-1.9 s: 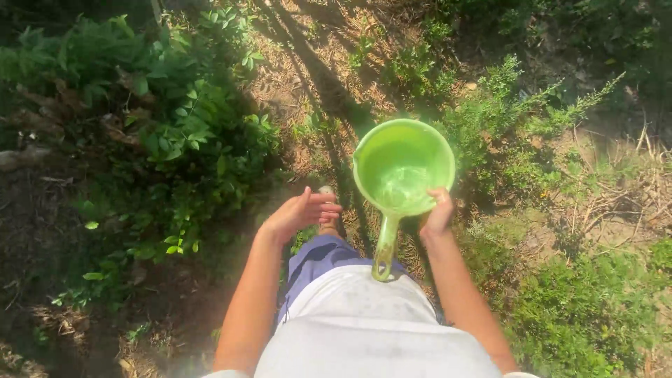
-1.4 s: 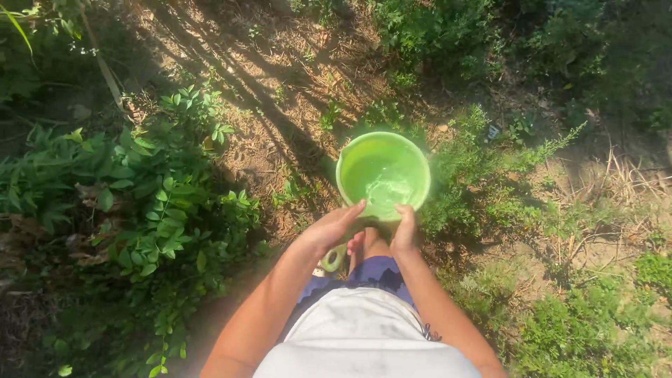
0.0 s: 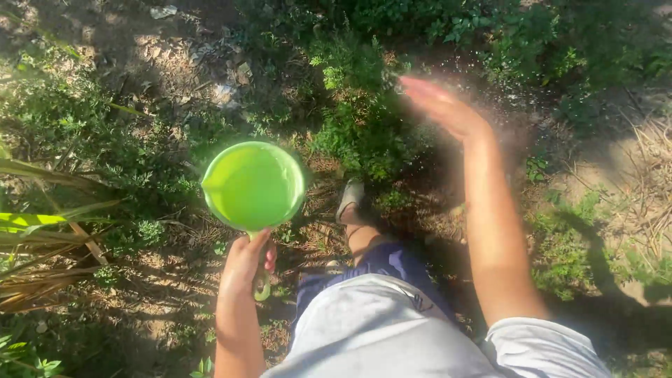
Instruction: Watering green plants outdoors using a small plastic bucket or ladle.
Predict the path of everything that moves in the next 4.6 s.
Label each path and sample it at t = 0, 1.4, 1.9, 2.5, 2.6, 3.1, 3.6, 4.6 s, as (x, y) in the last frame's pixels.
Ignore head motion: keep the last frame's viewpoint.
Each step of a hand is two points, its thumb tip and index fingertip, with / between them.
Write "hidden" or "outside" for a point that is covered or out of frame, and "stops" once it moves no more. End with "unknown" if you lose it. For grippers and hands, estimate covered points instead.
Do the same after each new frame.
green plastic water ladle: (253, 188) outside outside outside outside (420, 65) (423, 54) (414, 12)
left hand: (268, 229)/(268, 245) outside outside outside outside/(334, 6) outside/(414, 19) (396, 37)/(408, 41) outside/(386, 27)
right hand: (417, 107)/(411, 88) outside (386, 18)/(389, 28) (347, 0)/(354, 4) (371, 11)/(380, 10) (423, 87)/(432, 84) (440, 72)/(449, 66) (426, 31)/(419, 36)

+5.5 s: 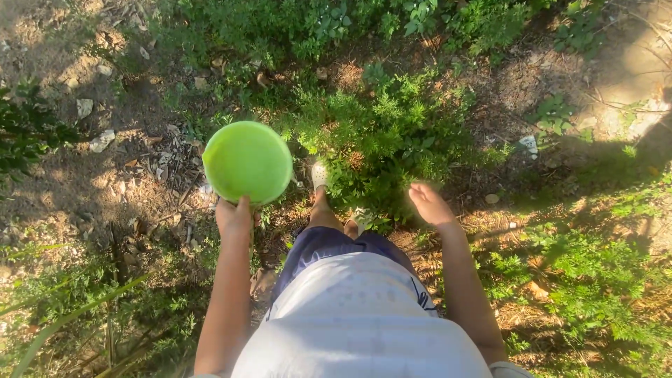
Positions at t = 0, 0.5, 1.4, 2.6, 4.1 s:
green plastic water ladle: (248, 165) (247, 154) (257, 155) (303, 155) (92, 41)
left hand: (248, 197)/(246, 196) (247, 185)/(241, 183) (254, 188)/(256, 192) (290, 190)/(289, 190) (87, 74)/(98, 79)
right hand: (410, 190)/(411, 183) (415, 168)/(398, 166) (425, 173)/(404, 172) (492, 195)/(481, 168) outside

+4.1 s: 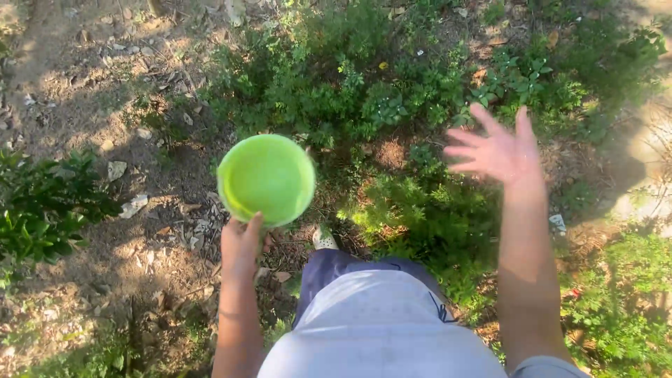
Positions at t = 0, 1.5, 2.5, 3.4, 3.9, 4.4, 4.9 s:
green plastic water ladle: (266, 182) outside outside outside outside outside outside
left hand: (261, 215)/(263, 216) outside outside outside outside outside outside
right hand: (463, 142)/(465, 134) outside outside outside outside outside outside

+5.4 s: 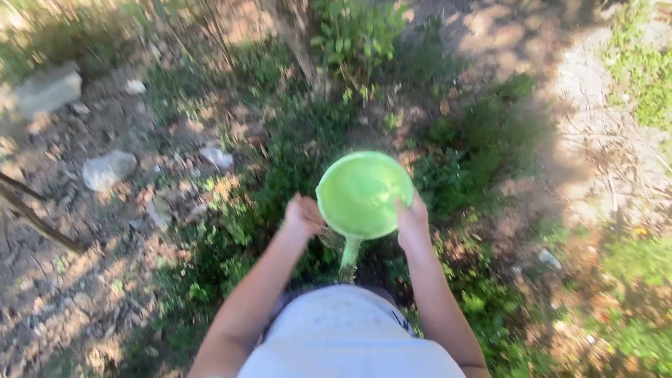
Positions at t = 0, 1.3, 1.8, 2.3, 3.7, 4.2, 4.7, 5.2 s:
green plastic water ladle: (364, 196) (305, 190) (246, 222) (291, 210) (319, 199) (353, 182) (350, 181) (346, 188)
left hand: (301, 190)/(309, 200) (296, 219)/(288, 224) (244, 246)/(251, 253) (284, 232)/(289, 238) (308, 229)/(311, 236) (343, 217)/(349, 225) (313, 195)/(330, 194) (328, 209)/(338, 202)
right hand: (395, 196)/(400, 175) (331, 208)/(319, 217) (427, 172)/(417, 164) (406, 205)/(386, 204) (374, 222)/(374, 200) (380, 208)/(405, 174) (370, 213)/(392, 168) (362, 215)/(373, 202)

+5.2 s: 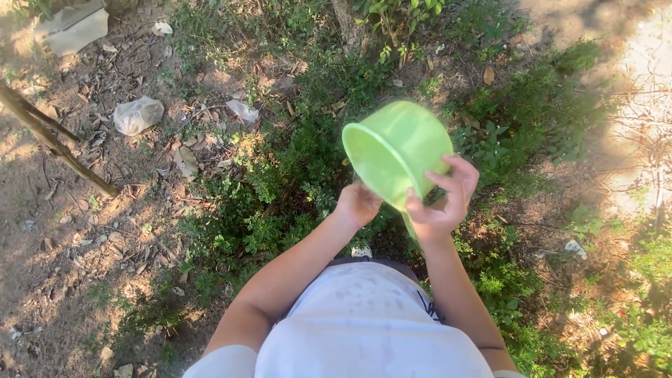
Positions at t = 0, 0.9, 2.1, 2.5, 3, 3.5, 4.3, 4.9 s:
green plastic water ladle: (398, 156) (404, 158) (266, 133) (285, 161) (351, 181) (418, 201) (532, 140) (621, 159)
left hand: (363, 177)/(375, 171) (362, 195)/(372, 199) (287, 186)/(282, 191) (289, 205)/(282, 213) (333, 219)/(330, 225) (383, 228)/(380, 234) (499, 176)/(491, 183) (572, 166)/(558, 174)
right hand: (412, 188)/(428, 175) (440, 177)/(441, 176) (457, 117)/(446, 100) (463, 177)/(476, 183) (397, 228)/(382, 228) (453, 238)/(437, 234) (585, 230)/(610, 216) (610, 200)/(622, 193)

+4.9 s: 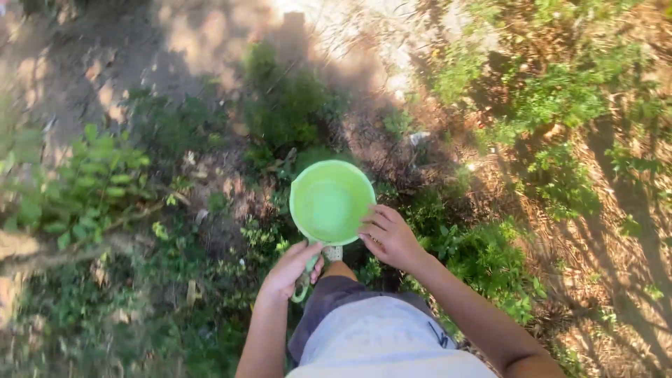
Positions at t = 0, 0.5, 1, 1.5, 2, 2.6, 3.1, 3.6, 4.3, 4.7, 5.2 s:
green plastic water ladle: (332, 205) (334, 139) (406, 101) (531, 40) outside outside outside outside outside outside outside
left hand: (320, 245)/(324, 253) (314, 166)/(317, 178) (389, 121)/(386, 131) (509, 46)/(499, 58) outside outside outside outside outside outside outside
right hand: (363, 239)/(361, 231) (362, 167)/(367, 155) (427, 123)/(439, 118) (543, 67)/(559, 62) (595, 7)/(605, 10) outside outside outside outside outside outside

